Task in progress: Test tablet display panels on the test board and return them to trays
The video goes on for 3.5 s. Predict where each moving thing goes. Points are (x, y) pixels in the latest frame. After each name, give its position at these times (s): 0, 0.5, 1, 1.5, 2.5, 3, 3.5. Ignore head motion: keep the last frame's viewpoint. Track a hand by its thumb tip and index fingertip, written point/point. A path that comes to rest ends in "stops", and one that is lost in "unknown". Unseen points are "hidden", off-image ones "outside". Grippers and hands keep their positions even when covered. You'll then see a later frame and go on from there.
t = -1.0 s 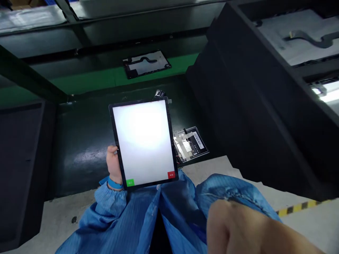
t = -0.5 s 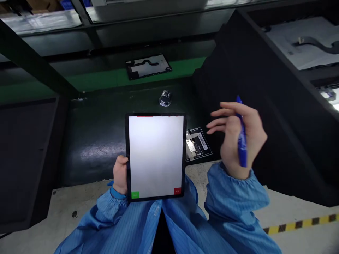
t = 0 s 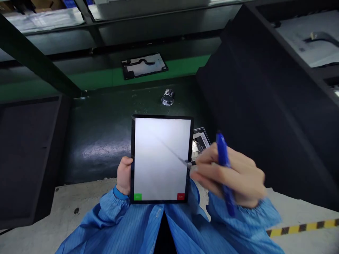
tablet display panel: (162, 159) (166, 162) (168, 163) (169, 164) (167, 160) (166, 159) (173, 154)
blue marker pen: (226, 174) (292, 210) (317, 219) (278, 130) (197, 116) (198, 102) (196, 105)
clear protective film: (172, 155) (173, 192) (169, 182) (162, 166) (151, 140) (145, 118) (152, 116)
left hand: (132, 159)/(145, 152) (130, 170)/(139, 159) unknown
right hand: (187, 166)/(195, 174) (215, 205)/(226, 217) (252, 195)/(274, 240) (252, 100)/(227, 112) (170, 127)/(175, 104) (196, 89)/(179, 82) (193, 92)/(175, 91)

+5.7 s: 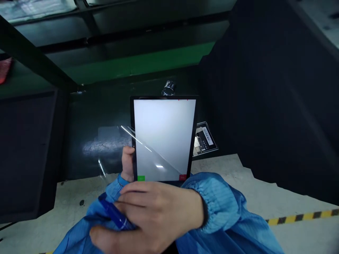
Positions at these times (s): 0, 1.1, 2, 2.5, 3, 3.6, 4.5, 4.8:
tablet display panel: (163, 140) (160, 142) hidden hidden (138, 133) (137, 173) (137, 152) (137, 152)
blue marker pen: (115, 214) hidden (214, 138) (209, 135) (194, 148) (180, 111) (171, 143) (171, 144)
clear protective film: (132, 157) (160, 139) hidden hidden (138, 133) hidden hidden hidden
orange flex cable: hidden hidden hidden (176, 145) hidden hidden (157, 140) (156, 141)

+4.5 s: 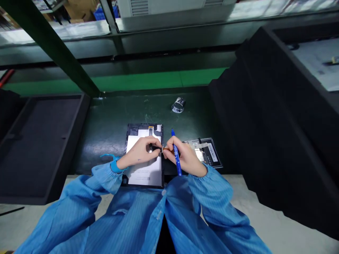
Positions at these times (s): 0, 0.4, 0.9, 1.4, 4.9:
tablet display panel: (144, 157) (144, 157) (149, 158) (139, 107) (134, 66)
blue marker pen: (176, 153) (177, 153) (189, 108) (192, 106) outside
black foam tray: (313, 78) (313, 78) hidden hidden outside
orange flex cable: (165, 148) (164, 149) (170, 157) (170, 157) hidden
left hand: (159, 150)/(160, 152) (161, 151)/(156, 154) (127, 177)/(126, 180) (125, 118)/(121, 116) (312, 100)/(292, 103)
right hand: (164, 150)/(171, 151) (164, 149)/(173, 150) (178, 109)/(175, 99) (184, 105)/(183, 96) unknown

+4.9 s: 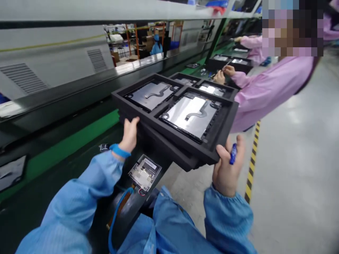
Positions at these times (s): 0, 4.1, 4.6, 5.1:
blue marker pen: (233, 154) hidden hidden (139, 181)
black foam tray: (172, 109) outside stops

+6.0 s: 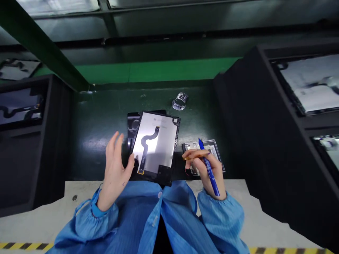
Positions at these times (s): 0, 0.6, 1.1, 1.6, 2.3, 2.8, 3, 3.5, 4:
blue marker pen: (209, 167) (205, 169) (197, 170) (193, 170) (193, 184) (181, 175) (177, 172) (172, 173) (151, 185)
orange flex cable: (189, 159) (186, 154) (178, 158) (177, 159) (178, 149) stops
left hand: (134, 152)/(129, 134) (164, 138)/(159, 157) (169, 154)/(169, 156) (170, 157)/(172, 159) (147, 182)/(144, 140) (151, 181)/(141, 143) (151, 180)/(141, 143) (149, 180)/(140, 144) (132, 163)/(127, 175)
right hand: (193, 157)/(191, 159) (186, 154)/(183, 155) (178, 157)/(177, 161) (175, 157)/(175, 162) (165, 179)/(168, 168) unknown

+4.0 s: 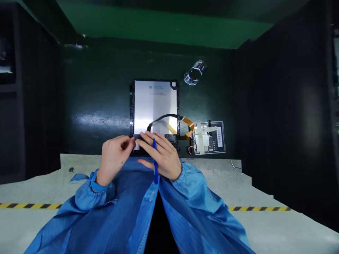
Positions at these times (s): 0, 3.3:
blue marker pen: (155, 161) (334, 226)
right hand: (139, 158)/(137, 140) outside/(260, 226)

